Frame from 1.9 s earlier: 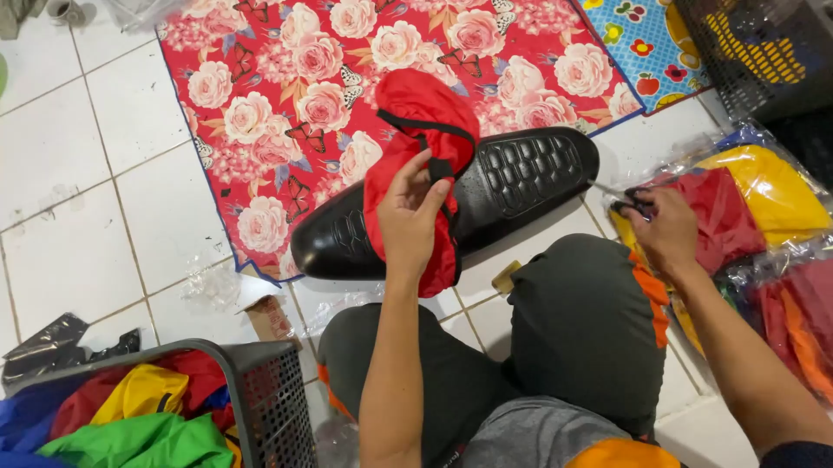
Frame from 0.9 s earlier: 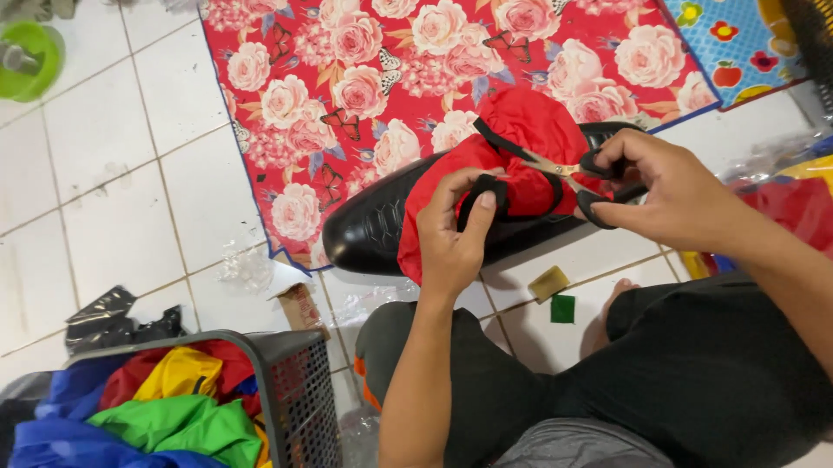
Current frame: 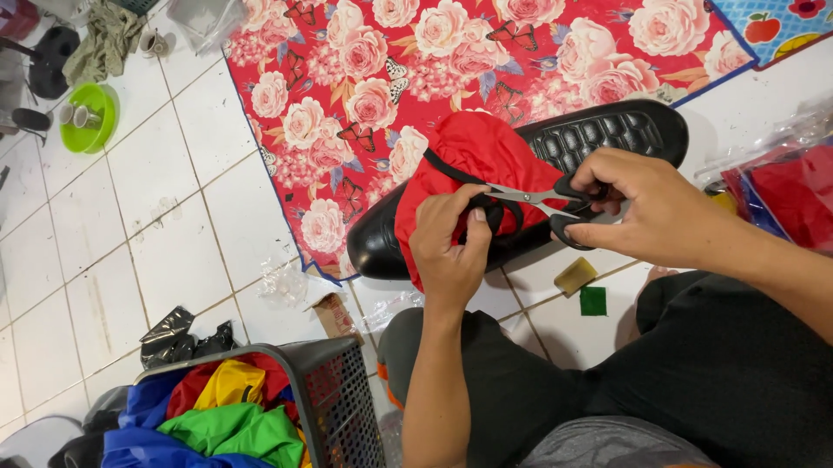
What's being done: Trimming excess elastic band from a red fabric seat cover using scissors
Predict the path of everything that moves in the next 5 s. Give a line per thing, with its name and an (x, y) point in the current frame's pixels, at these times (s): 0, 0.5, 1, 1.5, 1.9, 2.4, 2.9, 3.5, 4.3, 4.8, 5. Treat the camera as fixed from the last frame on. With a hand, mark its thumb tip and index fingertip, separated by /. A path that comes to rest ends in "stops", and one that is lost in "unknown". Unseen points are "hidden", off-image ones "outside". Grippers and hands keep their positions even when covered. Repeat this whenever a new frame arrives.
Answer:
red fabric seat cover with black elastic: (479, 175) (484, 178) (481, 181) (495, 189) (527, 204) (530, 212) (528, 218) (528, 219) (530, 226) (533, 213) (521, 194)
left hand: (476, 211)/(485, 194) (476, 212)/(486, 193) (478, 214)/(488, 196) (468, 224)/(484, 205) (466, 232)/(488, 217) (468, 236)/(489, 221) (470, 238)/(488, 227) (471, 242)/(489, 231) (471, 237)/(491, 228) (472, 233)/(490, 221) (475, 222)/(495, 207)
right hand: (571, 232)/(579, 202) (567, 238)/(576, 209) (570, 227)/(578, 200) (579, 227)/(582, 189) (576, 227)/(576, 187) (574, 226)/(574, 187) (575, 222)/(575, 188) (574, 218)/(579, 190) (587, 197)/(589, 186) (582, 200)/(586, 180) (597, 194)/(599, 171)

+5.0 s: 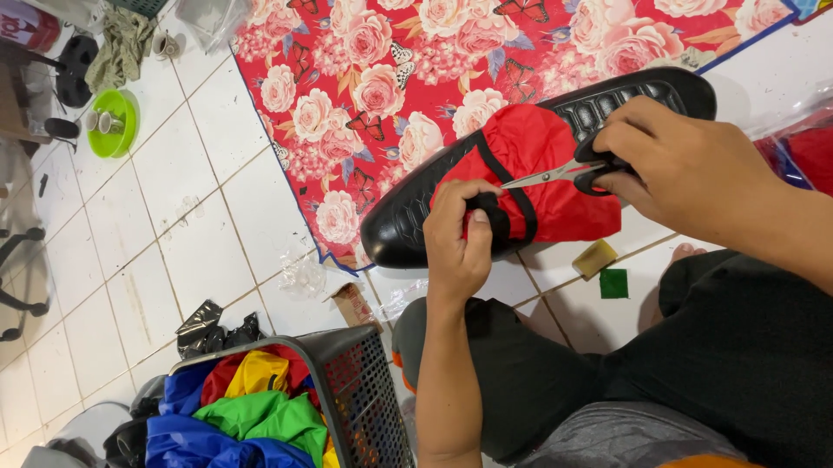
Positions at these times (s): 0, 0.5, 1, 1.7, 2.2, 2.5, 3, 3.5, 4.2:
red fabric seat cover with black elastic: (523, 179) (505, 163) (498, 182) (483, 155) (511, 157) (505, 157) (468, 155) (477, 170) (521, 171)
black-handled scissors: (560, 174) (573, 173) (568, 177) (568, 192) (569, 174) (564, 179) (562, 179) (583, 166) (564, 207)
left hand: (476, 210)/(497, 194) (496, 197)/(487, 173) (491, 198)/(488, 178) (482, 191)/(476, 173) (484, 193)/(482, 173) (486, 195)/(490, 180) (485, 194)/(486, 194) (500, 212)/(503, 229) (495, 193)/(483, 181)
right hand: (608, 174)/(609, 149) (622, 187)/(625, 144) (613, 190)/(612, 147) (604, 227)/(610, 154) (614, 203)/(619, 140) (610, 209)/(616, 151) (606, 209)/(613, 153) (595, 215)/(603, 153) (602, 238)/(604, 181)

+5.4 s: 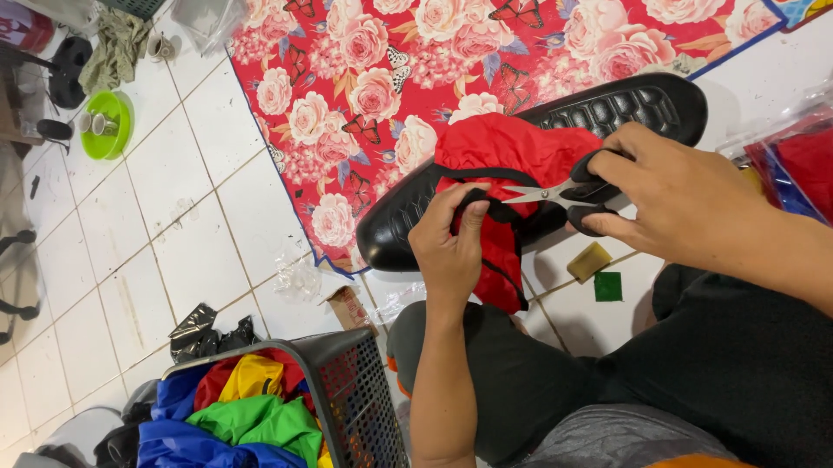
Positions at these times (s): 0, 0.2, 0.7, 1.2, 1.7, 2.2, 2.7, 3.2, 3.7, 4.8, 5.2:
red fabric seat cover with black elastic: (501, 185) (500, 185) (495, 182) (495, 185) (497, 185) (496, 183) (457, 176) (430, 181) (427, 188) (498, 229) (501, 242)
black-handled scissors: (554, 194) (551, 196) (545, 203) (548, 202) (551, 201) (554, 193) (556, 196) (547, 207) (541, 215) (588, 175) (591, 156)
left hand: (482, 200)/(484, 186) (489, 201)/(492, 188) (499, 207)/(496, 192) (502, 209)/(498, 193) (505, 211)/(502, 194) (505, 213)/(502, 195) (497, 202)/(488, 189) (488, 201)/(478, 198) (484, 203)/(478, 203) (479, 211)/(489, 199) (479, 208)/(479, 213)
right hand: (590, 226)/(600, 175) (584, 229)/(597, 179) (579, 233)/(589, 185) (586, 227)/(591, 183) (591, 223)/(597, 189) (596, 212)/(600, 181) (594, 227)/(604, 176) (578, 240)/(586, 199) (574, 245)/(585, 203) (594, 194)/(595, 187) (597, 179)/(563, 223)

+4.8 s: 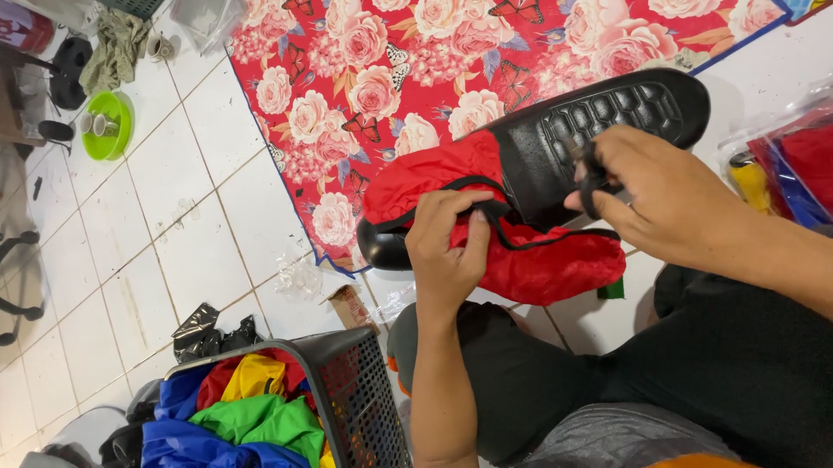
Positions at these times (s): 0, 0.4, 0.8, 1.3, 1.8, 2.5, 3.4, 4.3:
red fabric seat cover with black elastic: (495, 227) (499, 240) (520, 237) (539, 250) (525, 250) (495, 236) (487, 237) (472, 229)
black-handled scissors: (586, 172) (587, 153) (586, 150) (592, 153) (566, 181) (544, 199) (537, 204) (544, 209)
left hand: (476, 209)/(486, 198) (476, 206)/(476, 211) (490, 221)/(483, 238) (506, 215)/(505, 226) (505, 209)/(518, 194) (467, 199)/(481, 185) stops
right hand: (592, 191)/(593, 184) (593, 176)/(560, 221) (584, 175)/(550, 212) (586, 183)/(546, 208) (558, 216)/(544, 226) (573, 236)/(582, 190) (572, 232)/(580, 200) (583, 241)/(589, 207)

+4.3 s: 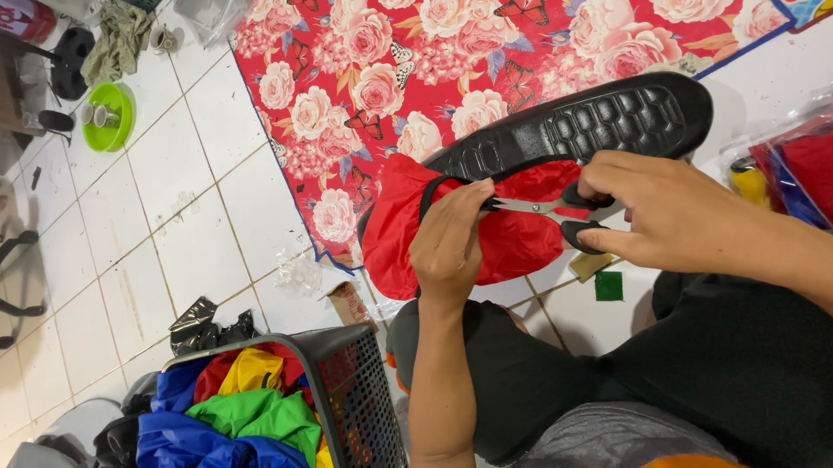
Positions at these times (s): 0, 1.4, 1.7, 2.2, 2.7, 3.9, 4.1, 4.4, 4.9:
red fabric seat cover with black elastic: (475, 227) (489, 236) (515, 227) (509, 245) (510, 246) (596, 183) (609, 209) (606, 186) (512, 209)
black-handled scissors: (547, 209) (564, 189) (603, 148) (584, 178) (563, 189) (661, 30) (665, 31) (682, 26) (549, 224)
left hand: (475, 201)/(486, 189) (468, 196)/(473, 181) (461, 188)/(462, 164) (531, 219)/(536, 181) (517, 195)/(513, 185) (465, 195)/(473, 184) (467, 205)/(476, 190) (464, 206)/(468, 188) (410, 176)/(416, 160)
right hand: (585, 242)/(591, 208) (591, 222)/(599, 206) (589, 178)/(568, 152) (575, 213)/(560, 169) (573, 222)/(577, 169) (659, 93)/(660, 82) (669, 82)/(678, 1) (676, 92)/(693, 41) (588, 237)/(566, 195)

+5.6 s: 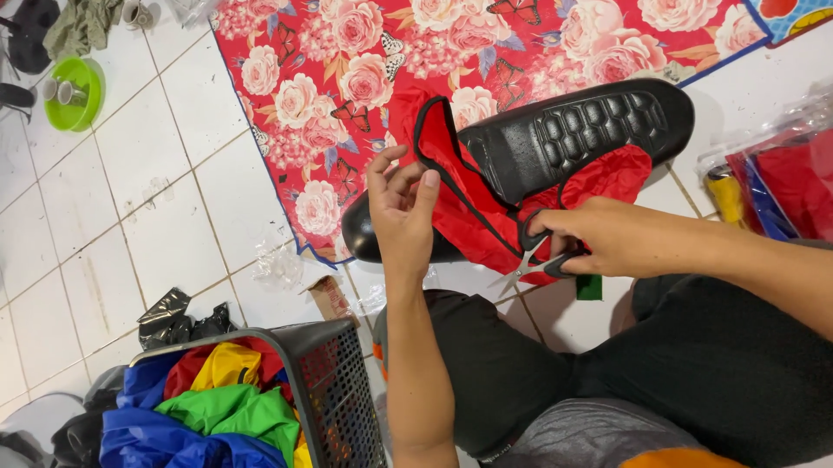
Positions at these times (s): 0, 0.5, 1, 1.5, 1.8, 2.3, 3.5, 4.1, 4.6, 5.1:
red fabric seat cover with black elastic: (501, 208) (491, 198) (502, 200) (480, 181) (468, 188) (436, 217) (437, 209) (564, 177) (585, 183) (514, 194)
black-handled scissors: (531, 263) (531, 268) (580, 171) (588, 126) (540, 151) (523, 249) (533, 183) (603, 118) (582, 86) (600, 121)
left hand: (432, 174)/(406, 154) (419, 178)/(413, 147) (422, 179)/(419, 179) (383, 188)/(378, 177) (373, 199)/(373, 189) (336, 207)/(349, 178) (313, 200)/(287, 190) (600, 222)/(596, 199) (556, 194)/(549, 193) (497, 195)/(504, 204)
right hand: (565, 269)/(538, 242) (566, 268)/(525, 237) (567, 203)/(550, 175) (574, 141)/(552, 161) (541, 157)/(529, 188) (509, 256)/(509, 270) (534, 196)/(531, 222) (604, 125)/(586, 169) (572, 103)/(608, 116) (604, 127)/(647, 117)

